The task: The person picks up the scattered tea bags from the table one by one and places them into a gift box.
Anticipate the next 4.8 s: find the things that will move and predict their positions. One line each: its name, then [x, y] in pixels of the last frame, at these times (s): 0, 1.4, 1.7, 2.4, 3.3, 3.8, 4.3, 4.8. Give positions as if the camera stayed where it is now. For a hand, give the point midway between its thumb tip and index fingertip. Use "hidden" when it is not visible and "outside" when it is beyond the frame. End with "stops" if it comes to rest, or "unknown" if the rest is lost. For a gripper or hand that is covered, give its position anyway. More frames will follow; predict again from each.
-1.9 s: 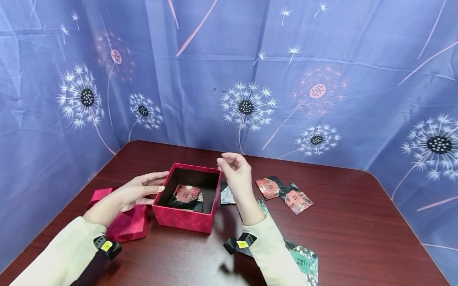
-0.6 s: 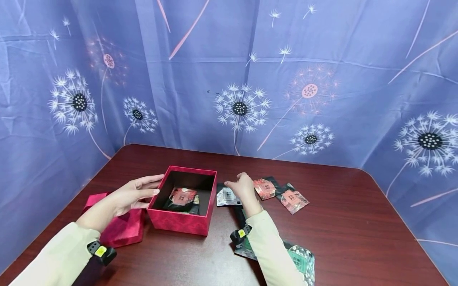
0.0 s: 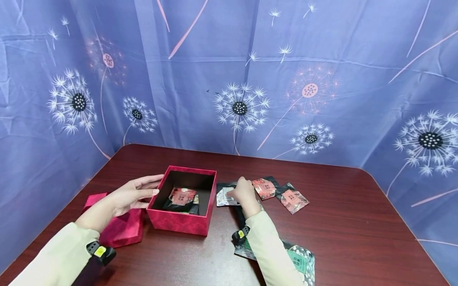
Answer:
white and black tea bag: [227, 195] [225, 192] [226, 193] [230, 190] [227, 170] [206, 171] [190, 183] [190, 199]
right hand: [236, 189] [233, 187] [234, 191] [240, 185] [237, 163] [216, 164] [199, 175] [196, 190]

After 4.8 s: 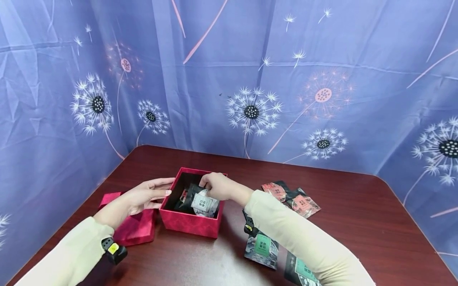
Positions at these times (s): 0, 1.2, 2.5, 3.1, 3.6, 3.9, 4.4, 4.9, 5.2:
white and black tea bag: [200, 201] [205, 211] stops
red and black tea bag: [303, 203] [303, 203] [303, 203] [300, 205] [304, 205] [305, 205] [311, 206] [316, 206] [320, 205]
right hand: [207, 192] [213, 195] [294, 184] [307, 200] [315, 202] [318, 205] [322, 207] [329, 202] [331, 200]

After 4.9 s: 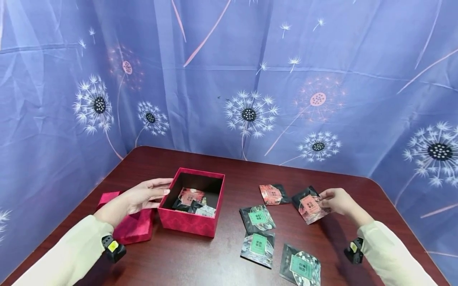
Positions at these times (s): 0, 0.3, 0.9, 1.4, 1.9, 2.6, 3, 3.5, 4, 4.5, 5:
red and black tea bag: [311, 205] [314, 204] [301, 191] [270, 180] [242, 169] [208, 172] [199, 180] [198, 190] [202, 193] [203, 195] [205, 201]
right hand: [323, 203] [326, 200] [308, 184] [280, 171] [253, 162] [220, 164] [210, 172] [208, 181] [210, 182] [212, 186] [217, 176]

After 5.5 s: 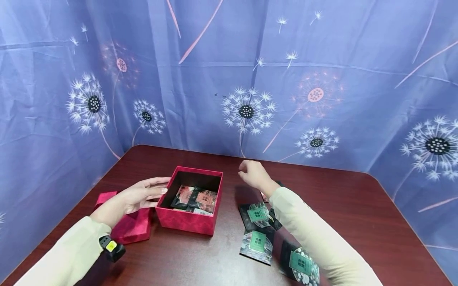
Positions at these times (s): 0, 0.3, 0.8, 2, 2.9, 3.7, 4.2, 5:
red and black tea bag: [269, 187] [269, 187] [269, 187] [267, 190] [272, 188] [269, 171] [260, 167] [229, 169]
right hand: [242, 171] [258, 171] [271, 181] [283, 188] [288, 186] [286, 167] [276, 163] [244, 164]

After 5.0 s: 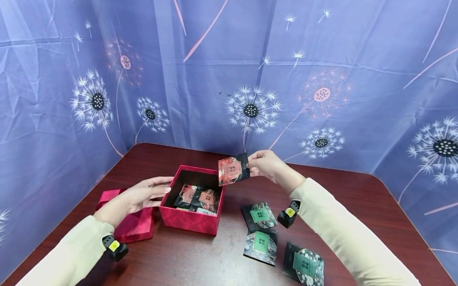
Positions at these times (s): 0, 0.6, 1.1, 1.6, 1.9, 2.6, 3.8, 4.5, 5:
red and black tea bag: [234, 169] [212, 177] [205, 180] [193, 184] [196, 198] stops
right hand: [249, 164] [228, 171] [219, 174] [210, 179] [216, 179] [240, 186] [256, 212] [260, 213] [262, 210]

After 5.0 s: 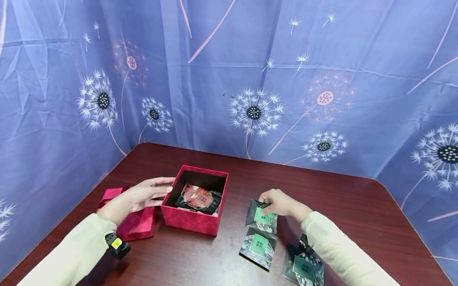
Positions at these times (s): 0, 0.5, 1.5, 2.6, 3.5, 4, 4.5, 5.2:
green and black tea bag: [263, 217] [265, 213] [257, 197] [212, 175] [202, 202] [202, 205] stops
right hand: [263, 212] [270, 206] [261, 186] [217, 163] [203, 191] [204, 198] [210, 194] [256, 210]

